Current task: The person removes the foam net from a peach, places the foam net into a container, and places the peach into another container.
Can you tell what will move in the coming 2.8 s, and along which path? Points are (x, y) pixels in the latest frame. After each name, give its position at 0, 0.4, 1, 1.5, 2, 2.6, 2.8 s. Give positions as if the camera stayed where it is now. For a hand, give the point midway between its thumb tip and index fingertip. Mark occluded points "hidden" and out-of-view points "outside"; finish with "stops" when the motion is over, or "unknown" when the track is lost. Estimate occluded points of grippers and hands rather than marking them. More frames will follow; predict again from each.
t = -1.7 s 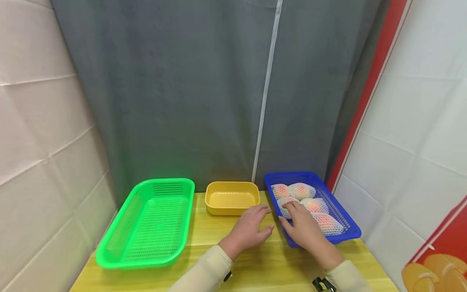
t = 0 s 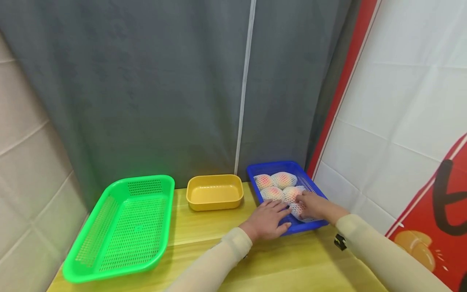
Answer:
pink peach: (301, 211) (299, 211) (299, 211) (299, 207) (298, 197) (287, 198) (277, 197)
white foam net: (300, 211) (298, 211) (298, 211) (299, 207) (299, 197) (288, 198) (279, 197)
right hand: (298, 212) (298, 214) (296, 213) (297, 210) (296, 201) (282, 201) (272, 200)

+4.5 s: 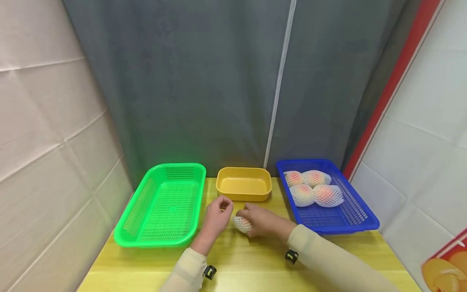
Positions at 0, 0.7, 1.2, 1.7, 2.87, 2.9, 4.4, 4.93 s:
pink peach: (245, 223) (242, 223) (244, 224) (245, 224) (245, 223) (245, 222) (252, 204) (252, 206)
white foam net: (244, 223) (241, 223) (244, 224) (245, 224) (244, 223) (244, 222) (251, 204) (251, 207)
left hand: (232, 206) (233, 207) (233, 208) (232, 210) (232, 209) (232, 209) (238, 208) (243, 212)
right hand: (242, 226) (237, 227) (244, 220) (250, 217) (245, 223) (245, 223) (253, 206) (251, 209)

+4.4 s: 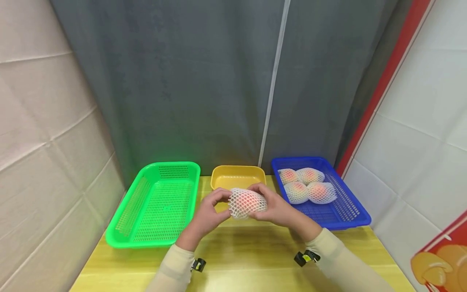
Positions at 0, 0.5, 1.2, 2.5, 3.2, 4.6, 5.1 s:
pink peach: (247, 203) (247, 204) (244, 205) (238, 206) (237, 207) (234, 208) (233, 207)
white foam net: (247, 203) (247, 205) (245, 205) (246, 204) (250, 207) (247, 168) (245, 168)
right hand: (249, 205) (246, 207) (243, 207) (250, 206) (253, 208) (253, 167) (251, 168)

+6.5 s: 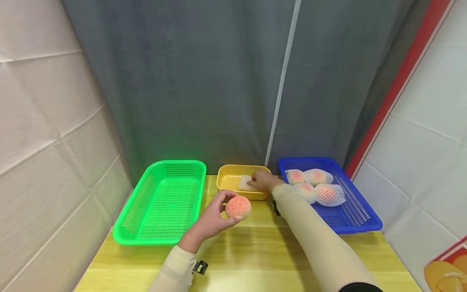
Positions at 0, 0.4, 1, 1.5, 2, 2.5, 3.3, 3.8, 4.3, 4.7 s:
pink peach: (238, 208) (236, 208) (234, 205) (234, 205) (229, 204) (213, 194) (182, 172) (168, 166) (161, 164) (163, 171)
left hand: (239, 209) (237, 208) (237, 206) (237, 207) (231, 206) (214, 196) (183, 173) (169, 164) (160, 161) (160, 169)
right hand: (251, 186) (253, 185) (251, 181) (251, 196) (253, 218) (252, 222) (253, 226) stops

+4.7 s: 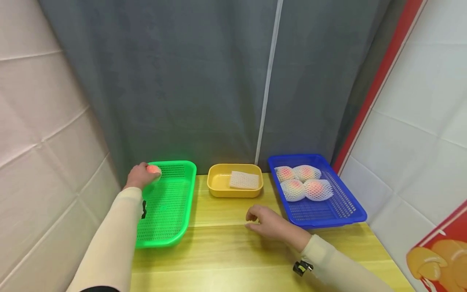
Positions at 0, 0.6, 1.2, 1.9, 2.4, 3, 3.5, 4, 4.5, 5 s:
left hand: (150, 170) (151, 178) (151, 178) (151, 176) (167, 165) (215, 191) (233, 211) (247, 206) (275, 203) (299, 206)
right hand: (247, 226) (245, 229) (245, 232) (244, 234) (244, 229) (246, 220) (248, 221) (259, 211) (286, 197) (302, 189)

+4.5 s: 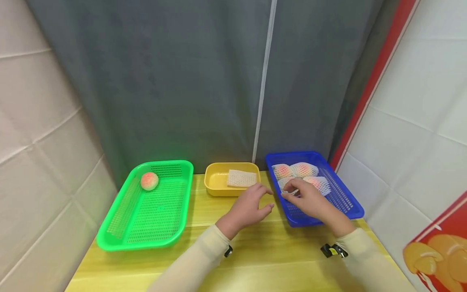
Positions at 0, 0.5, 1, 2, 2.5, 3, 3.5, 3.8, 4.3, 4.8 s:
peach wrapped in white foam net: (316, 185) (316, 185) (316, 185) (312, 186) (312, 186) (312, 186) (314, 184) (315, 178) (318, 172) (310, 175)
left hand: (273, 201) (297, 203) (311, 210) (311, 212) (310, 212) (310, 213) (310, 213) (309, 213) (309, 213) (306, 211)
right hand: (283, 195) (300, 187) (310, 178) (304, 189) (303, 191) (303, 190) (308, 186) (310, 179) (313, 174) (303, 178)

